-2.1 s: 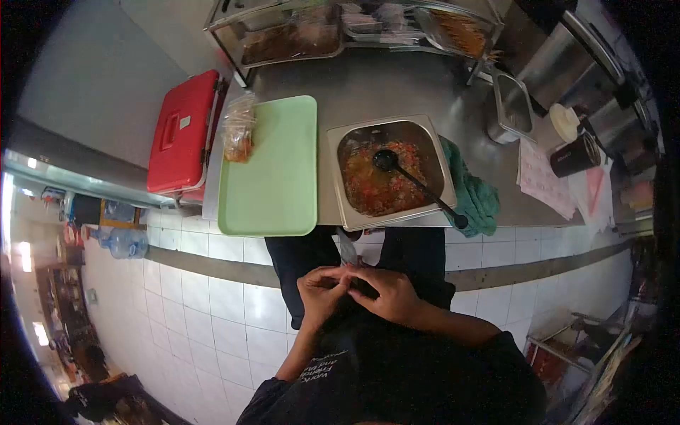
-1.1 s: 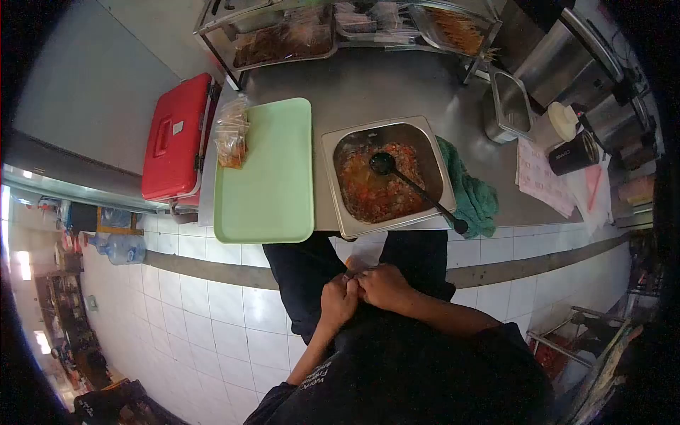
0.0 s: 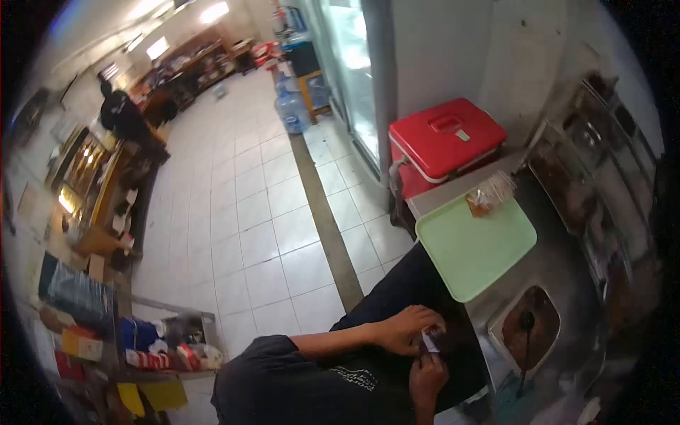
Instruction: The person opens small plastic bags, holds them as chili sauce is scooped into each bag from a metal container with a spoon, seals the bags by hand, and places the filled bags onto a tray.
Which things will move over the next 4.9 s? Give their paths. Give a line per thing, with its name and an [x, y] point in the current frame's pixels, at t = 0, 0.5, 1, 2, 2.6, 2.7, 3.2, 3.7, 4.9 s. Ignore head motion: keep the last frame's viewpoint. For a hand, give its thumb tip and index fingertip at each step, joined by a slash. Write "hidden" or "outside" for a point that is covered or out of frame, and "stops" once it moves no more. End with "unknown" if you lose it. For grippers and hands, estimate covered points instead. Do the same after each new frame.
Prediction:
black long-handled spoon: [527, 351] [527, 351] [527, 351] [525, 334] [519, 351] [519, 353] [528, 357] [510, 358] [521, 350]
small clear zip bag: [430, 340] [426, 348] [432, 347] [470, 354] [476, 315] [479, 316] [465, 318] [458, 339] [448, 349]
left hand: [417, 345]/[440, 333] [413, 362]/[446, 328] [419, 362]/[443, 332] [446, 312]/[496, 327] [465, 260]/[512, 296] [469, 261]/[514, 296] [457, 277]/[485, 301] [457, 296]/[481, 332] [459, 329]/[467, 334]
right hand: [418, 356]/[418, 354] [421, 358]/[418, 356] [425, 357]/[432, 355] [539, 351]/[536, 340] [528, 362]/[534, 356] [528, 366]/[532, 362] [535, 367]/[537, 368] [511, 374]/[522, 372] [529, 360]/[534, 358]

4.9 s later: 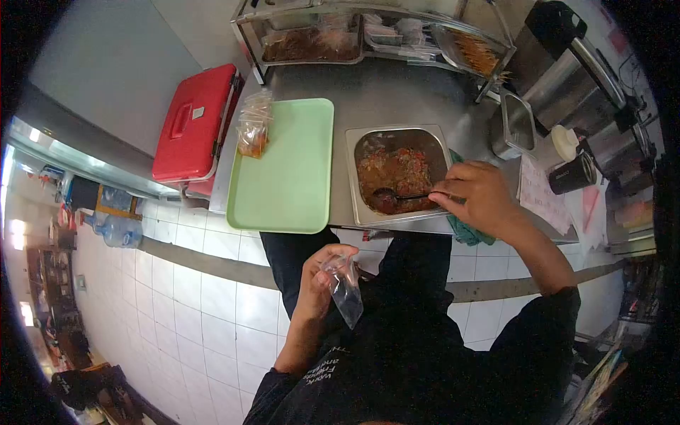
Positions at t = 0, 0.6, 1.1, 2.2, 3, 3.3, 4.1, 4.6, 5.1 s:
black long-handled spoon: [421, 197] [432, 195] [448, 195] [475, 143] [454, 152] [454, 155] [474, 138] [448, 175] [448, 175]
small clear zip bag: [344, 289] [339, 276] [338, 258] [405, 156] [404, 147] [401, 150] [391, 160] [349, 273] [360, 287]
left hand: [321, 276]/[352, 250] [324, 284]/[332, 237] [343, 274]/[324, 216] [426, 167]/[397, 134] [422, 160]/[389, 129] [421, 158]/[387, 131] [408, 170]/[384, 145] [319, 296]/[319, 273] [345, 303]/[338, 298]
right hand: [436, 200]/[440, 190] [450, 199]/[452, 194] [469, 204]/[471, 208] [499, 165]/[504, 159] [475, 173]/[486, 163] [475, 176]/[486, 166] [493, 158]/[503, 144] [351, 283]/[352, 252] [359, 287]/[362, 281]

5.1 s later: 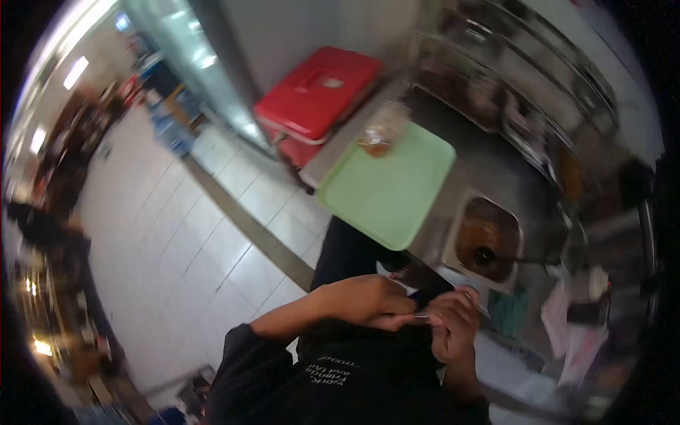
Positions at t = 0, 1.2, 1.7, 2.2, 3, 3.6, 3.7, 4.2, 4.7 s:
small clear zip bag: [420, 317] [361, 189] [372, 146] stops
small clear zip bag: hidden hidden hidden hidden [402, 329] [398, 303] [393, 310] [397, 307] [385, 297]
left hand: [404, 324]/[398, 317] [365, 177]/[368, 177] [298, 140]/[290, 124] [311, 299]/[323, 299] [378, 321]/[391, 310] [374, 313]/[376, 303] [379, 321]/[378, 310] [391, 324]/[386, 317] [372, 303]/[366, 310]
right hand: [429, 316]/[428, 312] [592, 288]/[590, 281] [566, 229]/[567, 228] [515, 251]/[520, 244] [396, 337]/[412, 331] [392, 340]/[404, 326] [380, 331]/[390, 320] [392, 324]/[396, 307] [390, 304]/[395, 304]

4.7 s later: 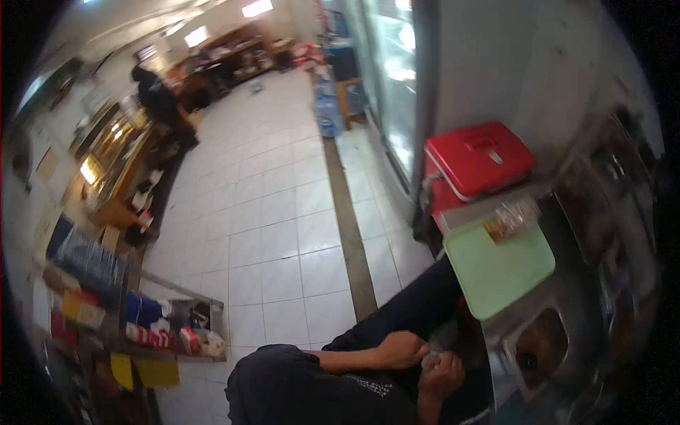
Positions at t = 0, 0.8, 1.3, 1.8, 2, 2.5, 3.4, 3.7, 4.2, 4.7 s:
black long-handled spoon: [557, 377] [557, 377] [557, 377] [534, 374] [546, 351] [531, 359] [529, 370] [532, 370] [545, 360] [533, 361]
small clear zip bag: [438, 348] [445, 341] [454, 349] [450, 342] [454, 347] [458, 340] [489, 365] [499, 347] [501, 323] [493, 345]
left hand: [426, 347]/[414, 350] [440, 357]/[471, 332] [448, 359]/[473, 334] [445, 360]/[467, 323] [449, 361]/[475, 327] [448, 358]/[466, 322] [489, 337]/[512, 333] [502, 309]/[518, 318] [506, 293]/[518, 303] [499, 303]/[512, 317]
right hand: [438, 356]/[442, 358] [437, 358]/[440, 351] [489, 382]/[507, 373] [537, 384]/[539, 373] [550, 364]/[551, 348] [532, 367]/[532, 362] [532, 381]/[533, 376] [533, 380]/[536, 375] [547, 368]/[546, 365] [532, 379]/[539, 366]

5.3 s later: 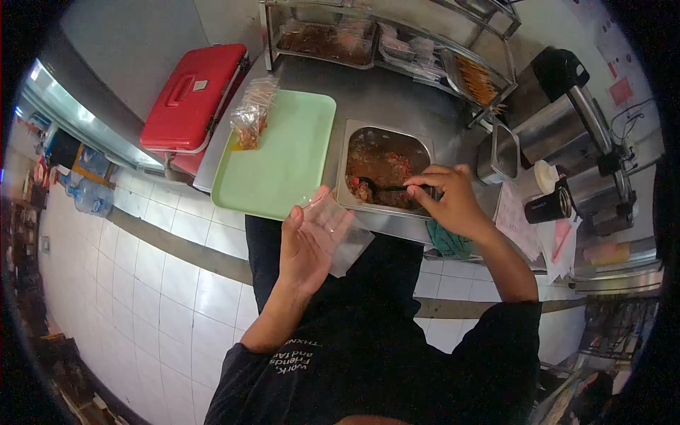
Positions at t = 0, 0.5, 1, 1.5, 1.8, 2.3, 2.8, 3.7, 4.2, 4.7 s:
black long-handled spoon: [402, 188] [417, 191] [434, 196] [457, 170] [457, 149] [436, 163] [433, 167] [416, 156] stops
small clear zip bag: [338, 234] [333, 234] [327, 212] [389, 169] [403, 159] [401, 156] [395, 161] [376, 150] [373, 149] [397, 190]
left hand: [290, 205]/[328, 189] [288, 206]/[322, 188] [331, 224]/[297, 170] [398, 178]/[378, 134] [414, 172]/[388, 122] [412, 169]/[380, 109] [406, 167]/[376, 105] [391, 154]/[352, 96] [386, 161]/[346, 99] [365, 183]/[370, 176]
right hand: [412, 192]/[411, 188] [430, 194]/[430, 191] [444, 204]/[445, 200] [473, 184]/[473, 181] [477, 166]/[480, 162] [452, 179]/[459, 171] [455, 187]/[459, 174] [435, 184]/[449, 177] [400, 178]/[417, 161] [411, 182]/[400, 180]

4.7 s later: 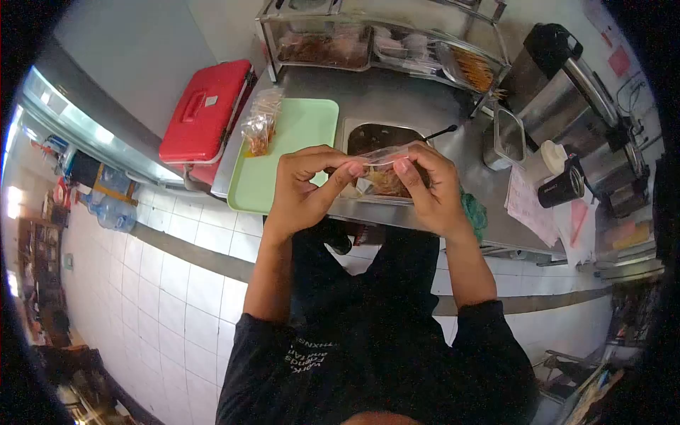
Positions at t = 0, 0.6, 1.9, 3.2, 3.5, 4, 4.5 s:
small clear zip bag: [380, 170] [364, 188] [245, 147] [251, 143] stops
small clear zip bag: hidden hidden hidden [414, 237] [349, 272] [342, 251] [339, 256]
left hand: [356, 169]/[360, 163] [352, 190]/[343, 195] [245, 151]/[242, 134] [282, 277]/[259, 253] [338, 278]/[338, 268] [333, 270]/[331, 265] [337, 272]/[331, 268]
right hand: [397, 164]/[389, 164] [362, 178]/[363, 180] [354, 247]/[352, 241] [415, 247]/[410, 233] [360, 287]/[357, 277] [346, 285]/[347, 270] [358, 284]/[351, 263]

